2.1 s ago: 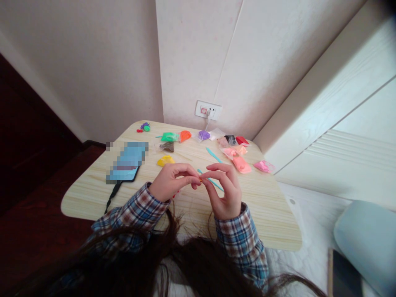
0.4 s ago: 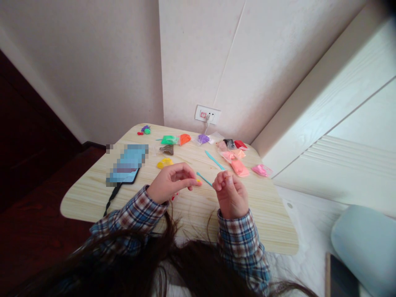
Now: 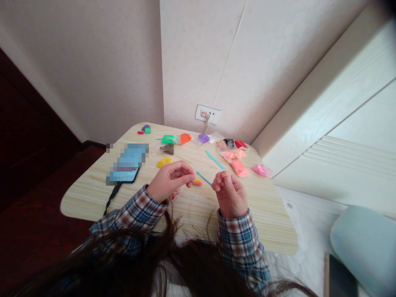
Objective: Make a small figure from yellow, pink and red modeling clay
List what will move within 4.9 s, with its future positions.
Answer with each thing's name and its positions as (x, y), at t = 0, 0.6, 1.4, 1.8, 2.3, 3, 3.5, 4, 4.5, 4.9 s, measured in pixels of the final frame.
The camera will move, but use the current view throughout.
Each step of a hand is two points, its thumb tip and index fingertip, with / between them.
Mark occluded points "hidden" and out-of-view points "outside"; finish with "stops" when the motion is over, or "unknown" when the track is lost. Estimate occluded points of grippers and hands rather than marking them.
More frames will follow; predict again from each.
left hand: (199, 178)/(193, 178) (198, 178)/(194, 177) (201, 183)/(194, 184) (199, 178)/(194, 179) (201, 181)/(196, 180) (200, 182)/(199, 184) stops
right hand: (226, 177)/(219, 180) (224, 177)/(218, 180) (216, 179)/(217, 181) (214, 181)/(221, 177) (218, 179)/(220, 176) (217, 180)/(222, 171) (215, 180)/(216, 170) (211, 180)/(212, 171) (210, 180)/(211, 171) (215, 179)/(213, 173)

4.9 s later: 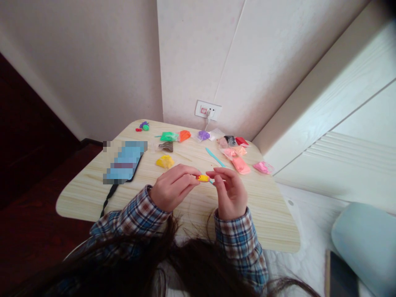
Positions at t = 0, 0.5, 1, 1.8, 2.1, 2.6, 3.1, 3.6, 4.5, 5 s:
yellow and pink clay figure: (203, 178) (204, 180) (206, 182) (204, 182) (205, 180) (204, 179) (204, 179) (196, 183) stops
left hand: (198, 183)/(200, 186) (199, 184)/(200, 188) (200, 187)/(203, 189) (199, 185)/(201, 189) (195, 180)/(196, 182) (186, 174)/(178, 173) (183, 173)/(180, 169) (187, 169)/(184, 168) (186, 164)/(184, 165) (193, 176)/(188, 166)
right hand: (216, 177)/(214, 171) (209, 180)/(206, 178) (213, 178)/(208, 178) (211, 179)/(208, 179) (211, 178)/(209, 176) (212, 178)/(209, 177) (211, 178)/(209, 178) (201, 182)/(200, 180) (195, 185)/(196, 183) (200, 181)/(200, 177)

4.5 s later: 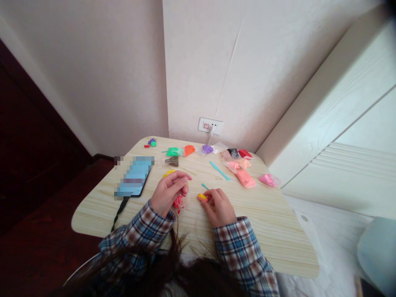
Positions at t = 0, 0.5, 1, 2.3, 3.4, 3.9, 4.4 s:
left hand: (192, 179)/(190, 179) (199, 191)/(194, 181) (205, 201)/(203, 188) (199, 190)/(201, 190) (202, 193)/(201, 192) (203, 191)/(201, 191) (205, 195)/(202, 191)
right hand: (201, 199)/(202, 197) (206, 196)/(206, 192) (205, 200)/(202, 200) (221, 193)/(215, 194) (209, 196)/(209, 198) stops

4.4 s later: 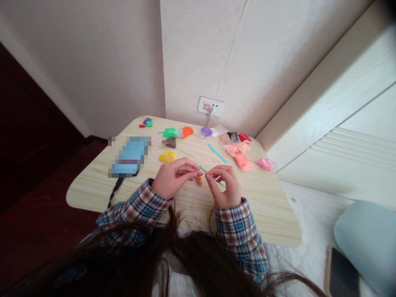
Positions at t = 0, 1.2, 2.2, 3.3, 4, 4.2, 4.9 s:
left hand: (202, 175)/(199, 171) (204, 181)/(205, 169) stops
right hand: (207, 176)/(206, 176) (207, 179)/(204, 181) (220, 173)/(215, 174) (219, 172)/(214, 175) (217, 173)/(213, 173) (218, 173)/(213, 172) (212, 174)/(207, 177)

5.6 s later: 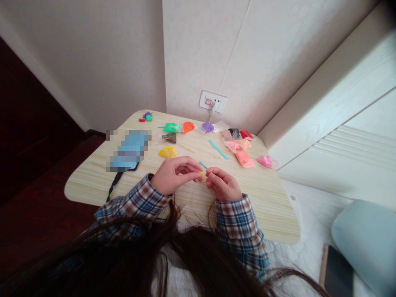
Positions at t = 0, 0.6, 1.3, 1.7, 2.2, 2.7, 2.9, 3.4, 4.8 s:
left hand: (203, 177)/(202, 172) (203, 178)/(202, 173) (203, 178)/(202, 173) (203, 175)/(201, 171) (195, 165)/(195, 163) (196, 167)/(196, 165) (197, 167)/(196, 166) (198, 167)/(196, 166) (195, 165)/(194, 164)
right hand: (209, 173)/(206, 173) (207, 175)/(208, 174) (207, 176)/(207, 175) (210, 172)/(205, 177) (200, 175)/(198, 177) (204, 174)/(200, 174) (207, 176)/(204, 176) (197, 211)/(196, 209) (191, 217)/(190, 212)

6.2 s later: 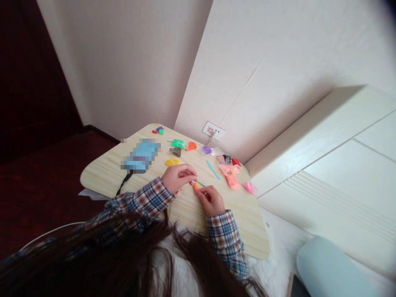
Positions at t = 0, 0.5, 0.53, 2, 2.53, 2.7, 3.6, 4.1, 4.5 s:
left hand: (197, 178)/(196, 177) (198, 182)/(195, 181) (198, 182)/(195, 181) (200, 193)/(199, 184) stops

